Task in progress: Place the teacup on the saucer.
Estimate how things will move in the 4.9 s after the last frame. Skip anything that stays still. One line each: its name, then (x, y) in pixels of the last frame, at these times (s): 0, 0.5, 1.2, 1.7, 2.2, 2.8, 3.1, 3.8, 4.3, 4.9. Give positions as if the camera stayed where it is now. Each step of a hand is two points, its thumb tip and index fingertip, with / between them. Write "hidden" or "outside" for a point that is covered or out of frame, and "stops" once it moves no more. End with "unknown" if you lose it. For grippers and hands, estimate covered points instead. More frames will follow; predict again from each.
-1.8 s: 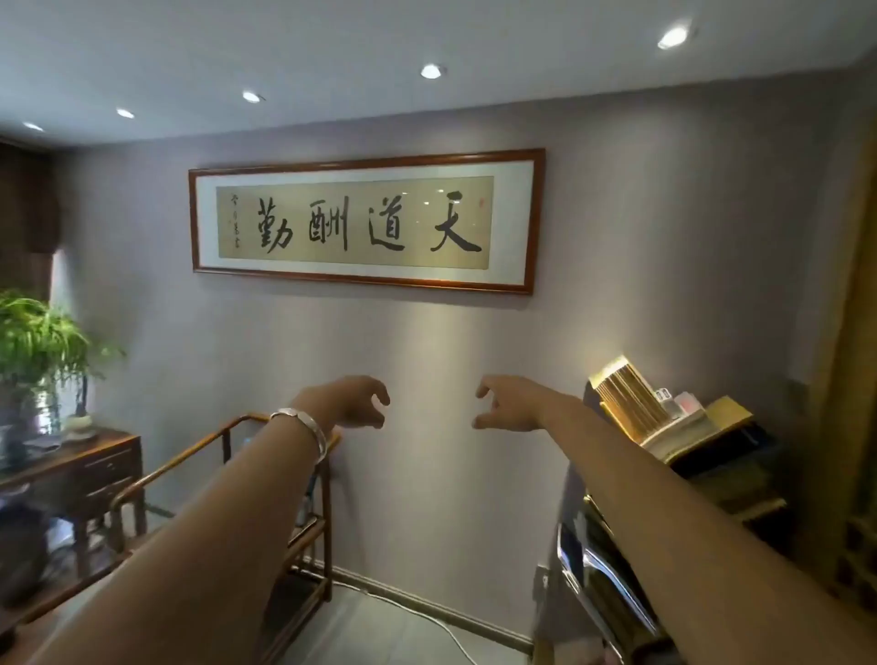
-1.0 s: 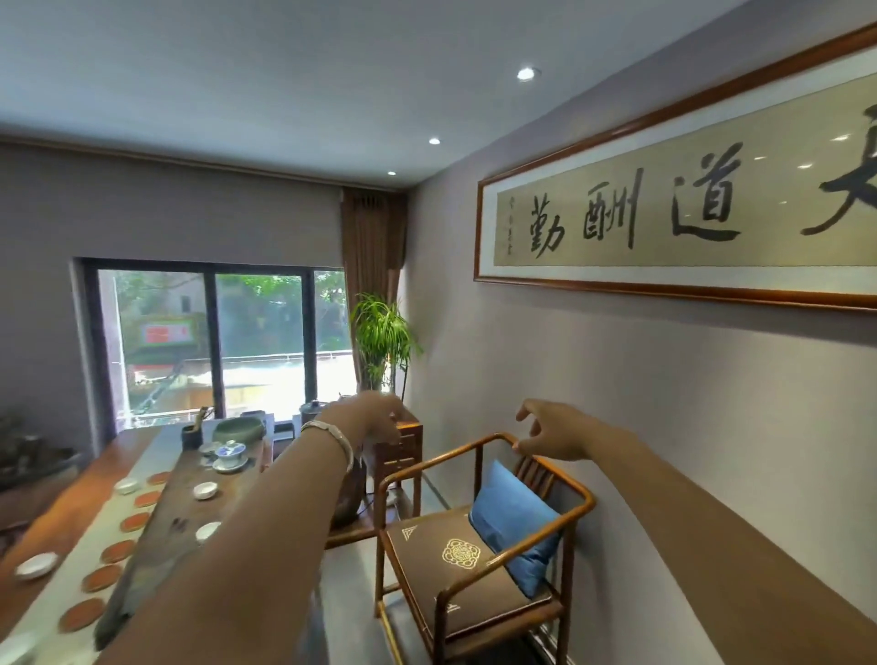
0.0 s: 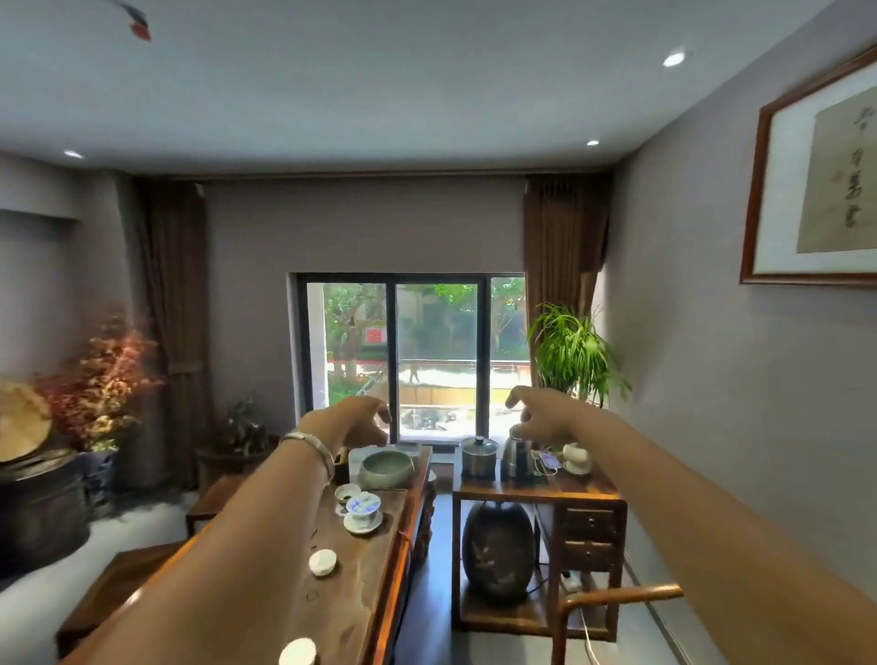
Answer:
small white teacup: (143, 621) (143, 621) (143, 621) (143, 621) (143, 621) (142, 620) (138, 632) (152, 645) outside outside
left hand: (382, 444)/(387, 426) (340, 376)/(340, 367) (260, 396)/(256, 391) (169, 495)/(149, 497) (104, 619)/(70, 626) outside outside outside outside outside
right hand: (513, 432)/(511, 407) (429, 362)/(428, 349) (323, 376)/(318, 369) (238, 433)/(223, 430) (169, 525)/(142, 525) (160, 613)/(138, 601) (148, 634)/(132, 620) (166, 644)/(147, 634) (178, 664)/outside outside

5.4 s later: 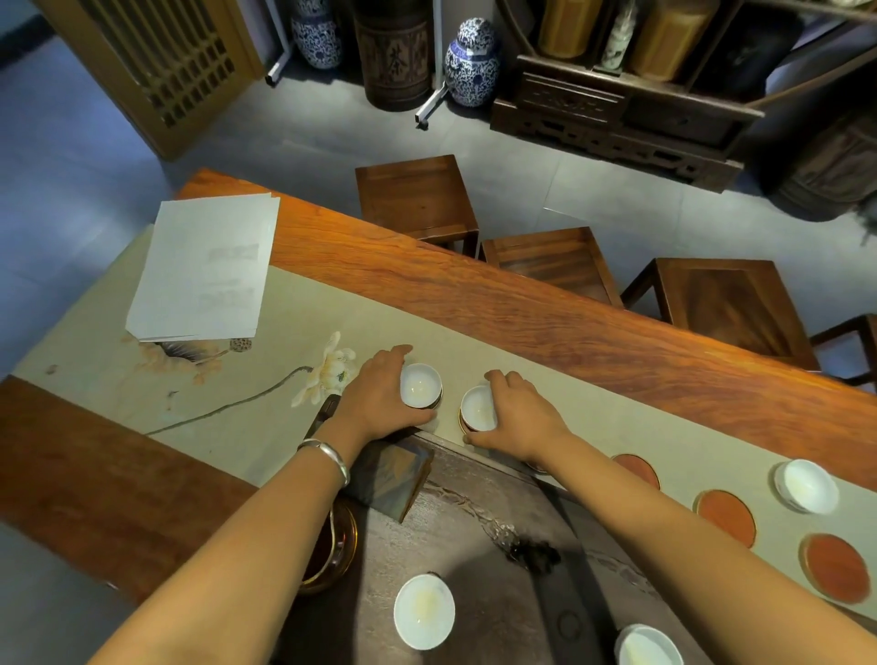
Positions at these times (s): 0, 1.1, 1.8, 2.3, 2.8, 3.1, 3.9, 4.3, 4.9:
small white teacup: (423, 612) (431, 623) (433, 624) (520, 504) (558, 444) stops
small white teacup: (648, 649) outside (644, 664) (646, 534) (650, 480) (642, 479) stops
left hand: (437, 414)/(410, 348) (463, 646)/(411, 567) (459, 649)/(422, 591) (542, 533)/(513, 479) (575, 463)/(549, 420) (572, 465)/(549, 421) (533, 550)/(488, 496) stops
right hand: (463, 437)/(486, 378) outside/(655, 607) outside/(650, 631) (624, 557)/(659, 513) (627, 489)/(665, 462) (619, 485)/(657, 463) (739, 511)/(785, 480) (772, 495)/(836, 478) (759, 503)/(808, 483)

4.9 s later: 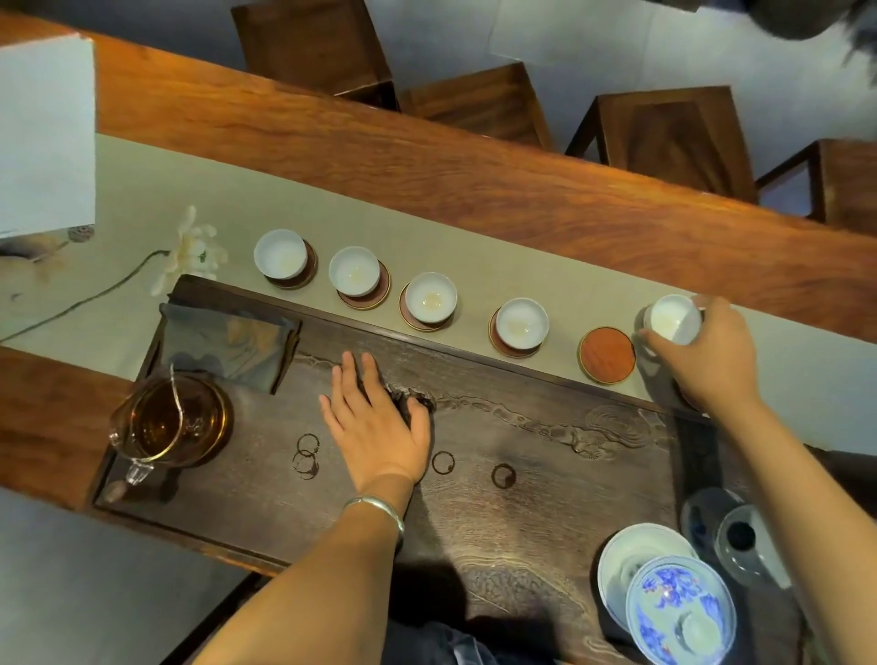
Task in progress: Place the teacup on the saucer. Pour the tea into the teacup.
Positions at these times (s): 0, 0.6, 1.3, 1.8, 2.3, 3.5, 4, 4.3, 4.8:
small white teacup: (673, 321) (619, 352) (617, 349) (609, 348) stops
glass tea pitcher: (171, 420) (171, 420) (171, 420) (171, 420) (171, 420) (175, 421) (173, 413) (157, 371) (196, 309)
left hand: (409, 400)/(361, 360) (408, 400)/(361, 361) (408, 400)/(363, 362) (397, 400)/(358, 358) (158, 487)/(74, 452) (141, 478)/(139, 481) (123, 459)/(126, 483) (82, 411)/(87, 431) (132, 326)/(136, 343)
right hand: (639, 334)/(690, 308) (589, 368)/(631, 332) (584, 373)/(643, 326) (548, 382)/(597, 322) (286, 453)/(321, 371) (150, 475)/(186, 368) (141, 466)/(192, 363) (112, 427)/(177, 332) (150, 352)/(203, 276)

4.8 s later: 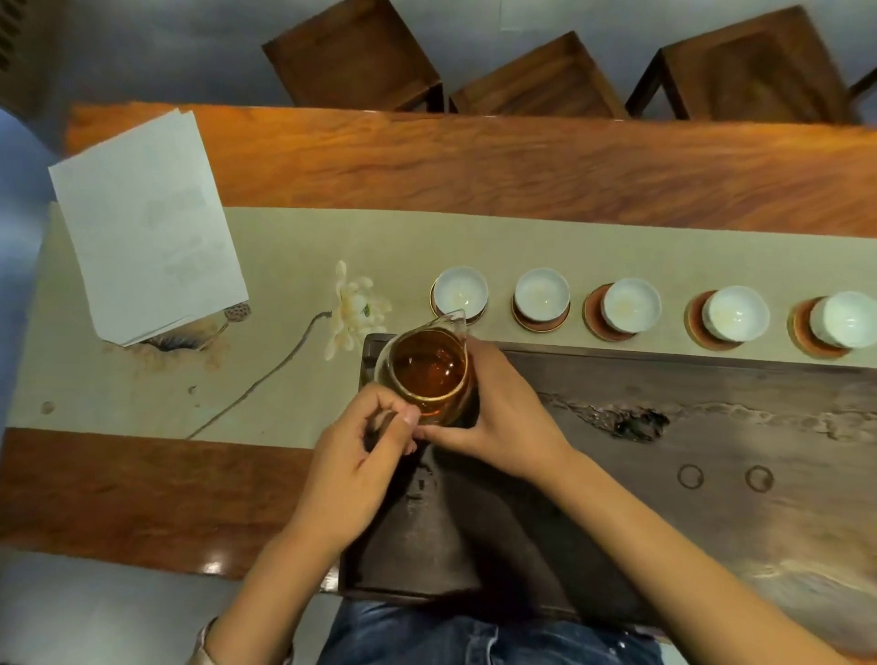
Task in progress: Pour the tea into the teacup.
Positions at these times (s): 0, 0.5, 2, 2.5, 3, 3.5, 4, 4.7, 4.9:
glass tea pitcher: (426, 372) (428, 339) (423, 334) (422, 337) stops
left hand: (415, 408)/(414, 425) (415, 364)/(418, 378) (412, 344)/(415, 355) (408, 349)/(410, 358) stops
right hand: (409, 428)/(430, 337) (411, 392)/(432, 313) (395, 377)/(418, 314) (388, 375)/(410, 312) (393, 384)/(416, 318) (391, 383)/(413, 318) (392, 384)/(414, 325) stops

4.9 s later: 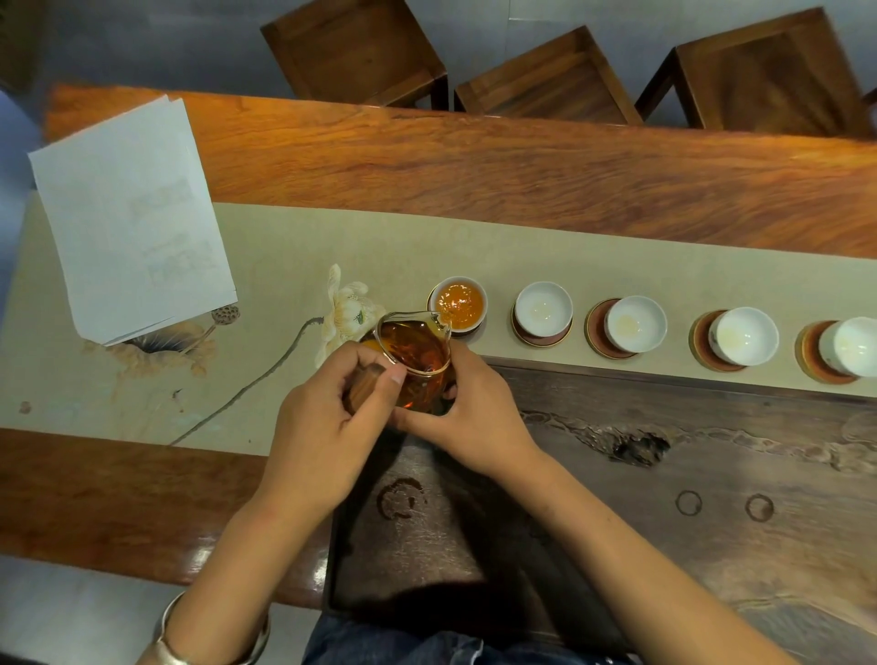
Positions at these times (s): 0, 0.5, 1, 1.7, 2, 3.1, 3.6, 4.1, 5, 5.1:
glass tea pitcher: (410, 357) (410, 355) (413, 356) (502, 367) (525, 370) (513, 347) stops
left hand: (396, 370)/(398, 378) (395, 372)/(397, 380) (394, 410)/(399, 414) (492, 416)/(489, 416) (527, 407)/(515, 407) (507, 354)/(501, 364) (509, 351)/(504, 364) (507, 354)/(508, 366) (518, 350)/(507, 360) (518, 351)/(509, 362)
right hand: (382, 406)/(405, 341) (380, 406)/(405, 339) (392, 417)/(421, 319) (470, 417)/(500, 330) (493, 420)/(513, 343) (468, 385)/(498, 326) (466, 386)/(496, 327) (466, 391)/(498, 331) stops

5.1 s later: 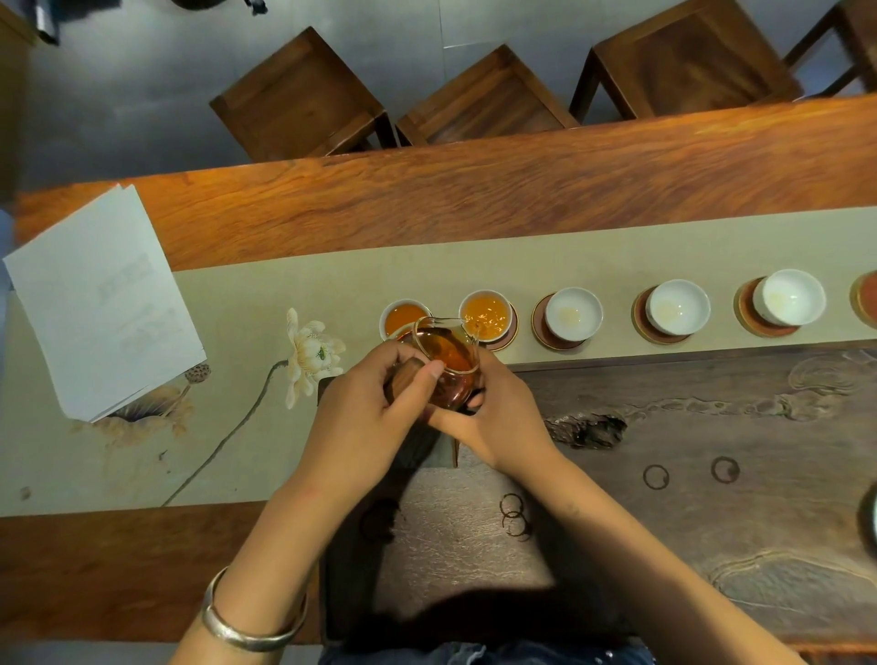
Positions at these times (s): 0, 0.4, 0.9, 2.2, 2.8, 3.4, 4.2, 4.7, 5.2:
glass tea pitcher: (441, 361) (443, 361) (444, 360) (424, 453) (612, 465) (673, 437) (591, 361) stops
left hand: (433, 362)/(435, 373) (436, 363)/(437, 373) (429, 374)/(431, 385) (392, 510)/(399, 519) (596, 527)/(609, 539) (676, 502)/(686, 516) (580, 379)/(589, 391) (579, 366)/(584, 367) (585, 359)/(586, 359)
right hand: (407, 408)/(430, 346) (412, 408)/(433, 351) (412, 407)/(437, 345) (393, 502)/(450, 402) (588, 530)/(601, 396) (640, 497)/(652, 369) (567, 417)/(575, 341) (552, 410)/(565, 347) (567, 410)/(563, 348)

